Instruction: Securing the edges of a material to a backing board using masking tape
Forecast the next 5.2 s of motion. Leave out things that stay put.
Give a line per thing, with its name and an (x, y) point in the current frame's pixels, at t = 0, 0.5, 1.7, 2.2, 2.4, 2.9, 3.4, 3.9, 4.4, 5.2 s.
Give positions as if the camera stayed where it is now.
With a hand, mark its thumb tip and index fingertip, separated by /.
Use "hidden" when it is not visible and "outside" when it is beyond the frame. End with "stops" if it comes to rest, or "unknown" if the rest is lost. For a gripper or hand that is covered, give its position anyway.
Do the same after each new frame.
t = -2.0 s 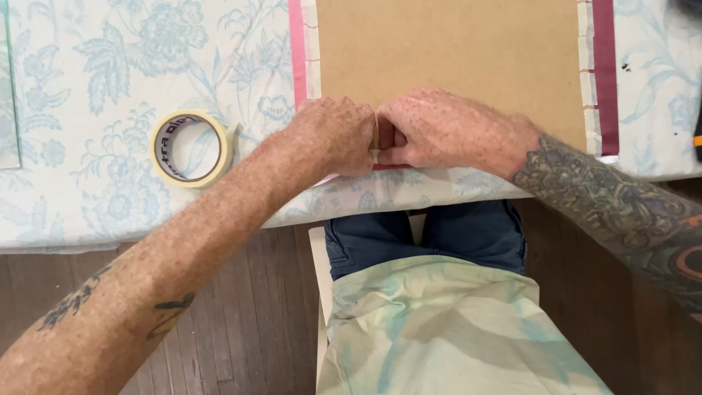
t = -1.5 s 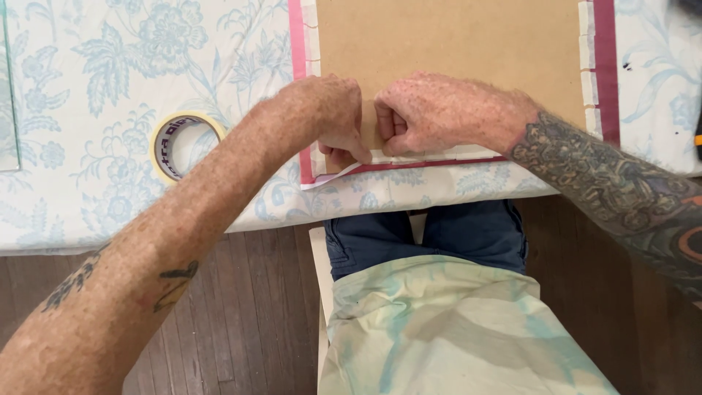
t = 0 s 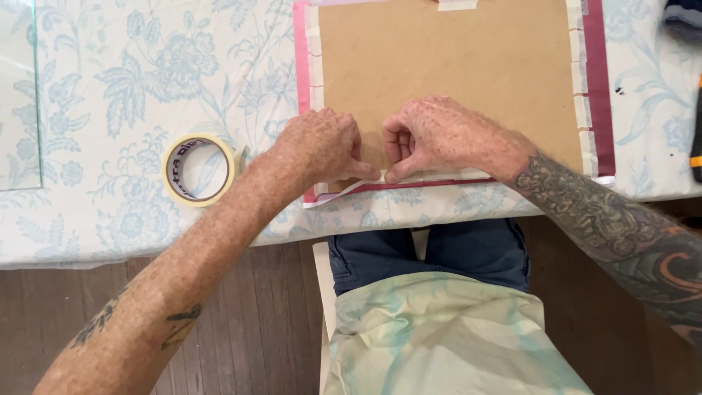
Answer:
roll of masking tape: (201, 169) (201, 169) (202, 171) (195, 179) (198, 187) (198, 210) (192, 158) (222, 150) stops
small piece of masking tape: hidden hidden hidden hidden hidden hidden hidden (656, 206) (617, 129) (607, 108)
left hand: (379, 173)/(353, 169) (379, 174)/(352, 171) (241, 202)/(233, 171) (231, 197)/(221, 152) (242, 194)/(254, 171) (231, 193)/(242, 187) (234, 157)/(192, 106) (546, 185)/(565, 165) (563, 166)/(552, 166) (547, 162)/(543, 166)
right hand: (391, 187)/(400, 166) (394, 189)/(403, 171) (283, 184)/(263, 145) (241, 171)/(226, 153) (267, 175)/(249, 160) (233, 188)/(233, 177) (457, 289)/(448, 240) (659, 210)/(670, 202) (601, 174)/(629, 130) (601, 162)/(620, 110)

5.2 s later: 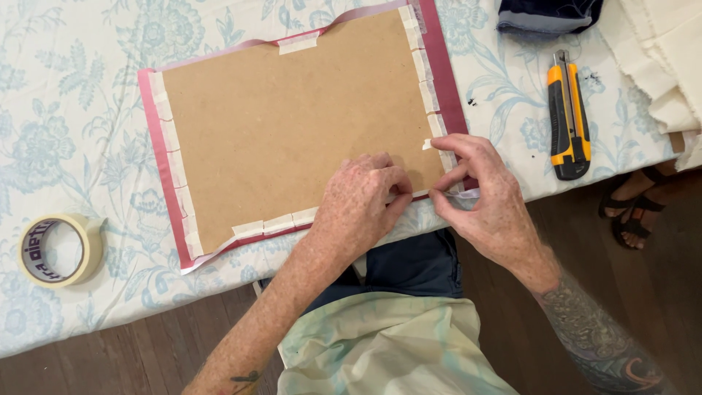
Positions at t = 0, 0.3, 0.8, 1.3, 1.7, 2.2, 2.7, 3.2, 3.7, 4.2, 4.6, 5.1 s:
small piece of masking tape: (428, 144) (431, 142) (421, 203) (411, 199) (405, 199) stops
left hand: (406, 193)/(404, 197) (403, 217)/(409, 187) (405, 194)/(406, 187) (405, 201)/(402, 193) (398, 198)/(404, 193) (397, 196)/(398, 195) (399, 199)/(403, 193) (402, 199)/(406, 193) (398, 199)/(401, 194) (403, 203)/(398, 198) (399, 194)/(390, 195) (396, 194)/(390, 196)
right hand: (440, 192)/(433, 147) (440, 191)/(437, 144) (422, 209)/(427, 198) (417, 212)/(418, 193) (415, 202)/(418, 190) (417, 199)/(414, 189) (417, 199)/(417, 189) (414, 199)/(414, 189) (415, 201)/(411, 194) (414, 199)/(414, 187) (414, 198)/(412, 186) (416, 198)/(417, 193)

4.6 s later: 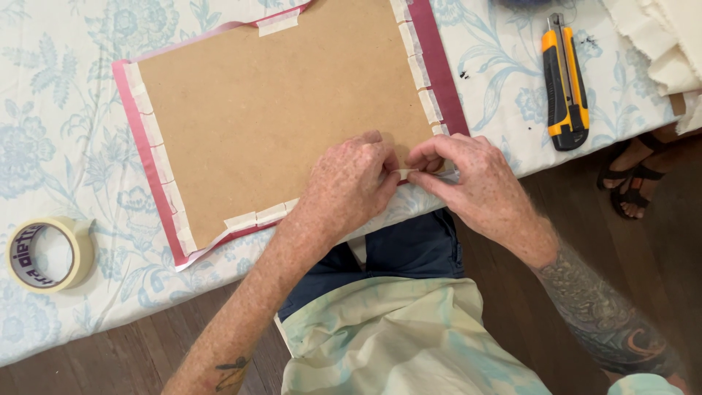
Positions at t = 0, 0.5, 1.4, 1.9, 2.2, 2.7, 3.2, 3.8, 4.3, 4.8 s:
left hand: (396, 174)/(386, 177) (393, 174)/(386, 177) (392, 173)/(383, 175) (390, 170)/(385, 174) (391, 170)/(386, 173) (391, 168)/(384, 168) (390, 170)/(385, 169) (388, 168)/(386, 170) (382, 179)/(370, 156) (373, 168)/(386, 151)
right hand: (411, 177)/(408, 164) (413, 177)/(414, 172) (405, 176)/(422, 177) (411, 171)/(424, 174) (410, 169)/(421, 175) (408, 172)/(423, 178) (408, 172)/(424, 178) (407, 174)/(420, 175) (405, 179)/(426, 161) (426, 162)/(427, 159)

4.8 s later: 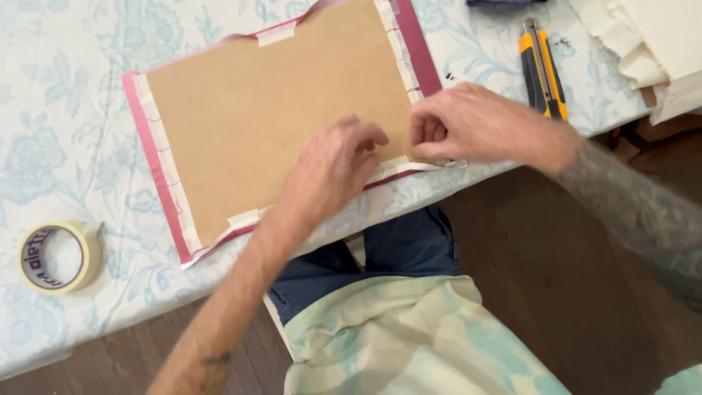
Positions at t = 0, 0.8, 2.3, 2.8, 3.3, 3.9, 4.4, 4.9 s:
roll of masking tape: (59, 257) (59, 257) (45, 263) (56, 275) (14, 299) (45, 273) stops
small piece of masking tape: hidden hidden hidden hidden hidden (217, 299) (226, 256) (223, 231)
left hand: (371, 162)/(382, 145) (407, 208)/(396, 168) (98, 273)/(65, 246) (99, 260)/(99, 247) outside/(15, 291) (187, 276)/(167, 263) (188, 255)/(186, 246) (178, 252)/(184, 242)
right hand: (421, 153)/(422, 151) (440, 170)/(419, 156) (93, 253)/(35, 231) (96, 257)/(76, 249) outside (222, 304)/(211, 288) (229, 260)/(224, 258) (233, 230)/(223, 226)

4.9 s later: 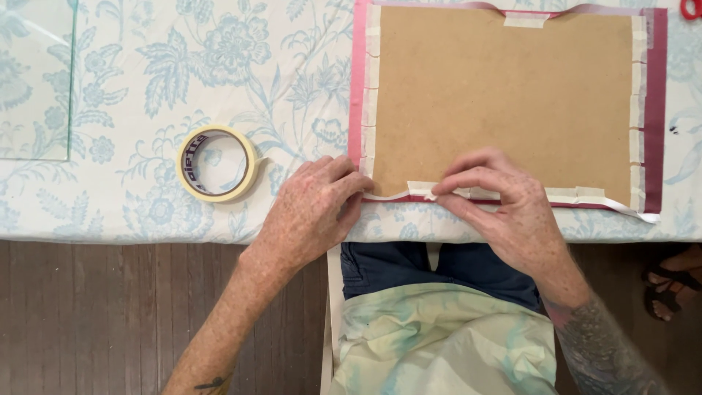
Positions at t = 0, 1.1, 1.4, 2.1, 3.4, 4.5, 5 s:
small piece of masking tape: (430, 196) (395, 194) (386, 198) stops
left hand: (355, 197)/(368, 190) (360, 197)/(376, 195) (361, 195)/(377, 194) (360, 196)/(378, 194) (383, 199)/(374, 198) (372, 199)/(362, 198) (372, 191)/(365, 196)
right hand: (439, 199)/(435, 192) (401, 197)/(409, 169) (389, 199)/(406, 180) (386, 198)/(403, 184) (385, 200)/(395, 182) (386, 204)/(397, 197) (391, 203)/(406, 199)

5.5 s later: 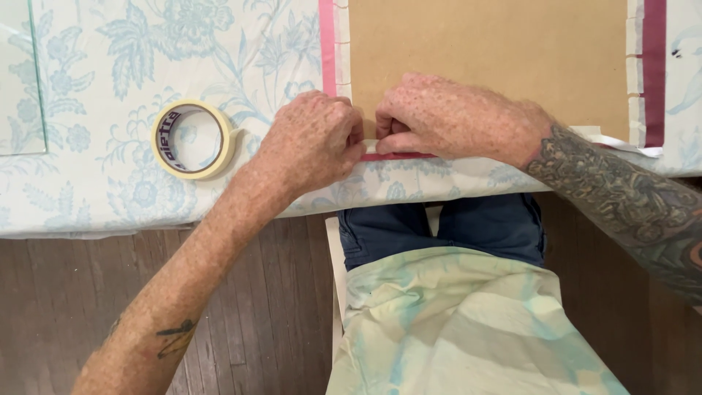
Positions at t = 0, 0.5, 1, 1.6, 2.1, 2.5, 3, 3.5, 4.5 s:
roll of masking tape: (192, 139) (192, 139) (192, 139) (192, 139) (192, 139) (192, 139) (191, 145) (240, 143) (238, 160)
left hand: (351, 141)/(343, 145) (349, 142)/(340, 145) (359, 140)/(350, 133) (364, 144)/(352, 131) (374, 148)/(356, 132) (240, 152)/(222, 129) (234, 162)/(216, 125) (285, 150)/(288, 128) (264, 143)/(273, 143)
right hand: (376, 152)/(392, 148) (382, 148)/(395, 147) (389, 151)/(400, 132) (396, 144)/(399, 137) (396, 158)/(401, 138) (356, 126)/(346, 107) (232, 150)/(216, 128) (305, 131)/(292, 117) (271, 140)/(271, 136)

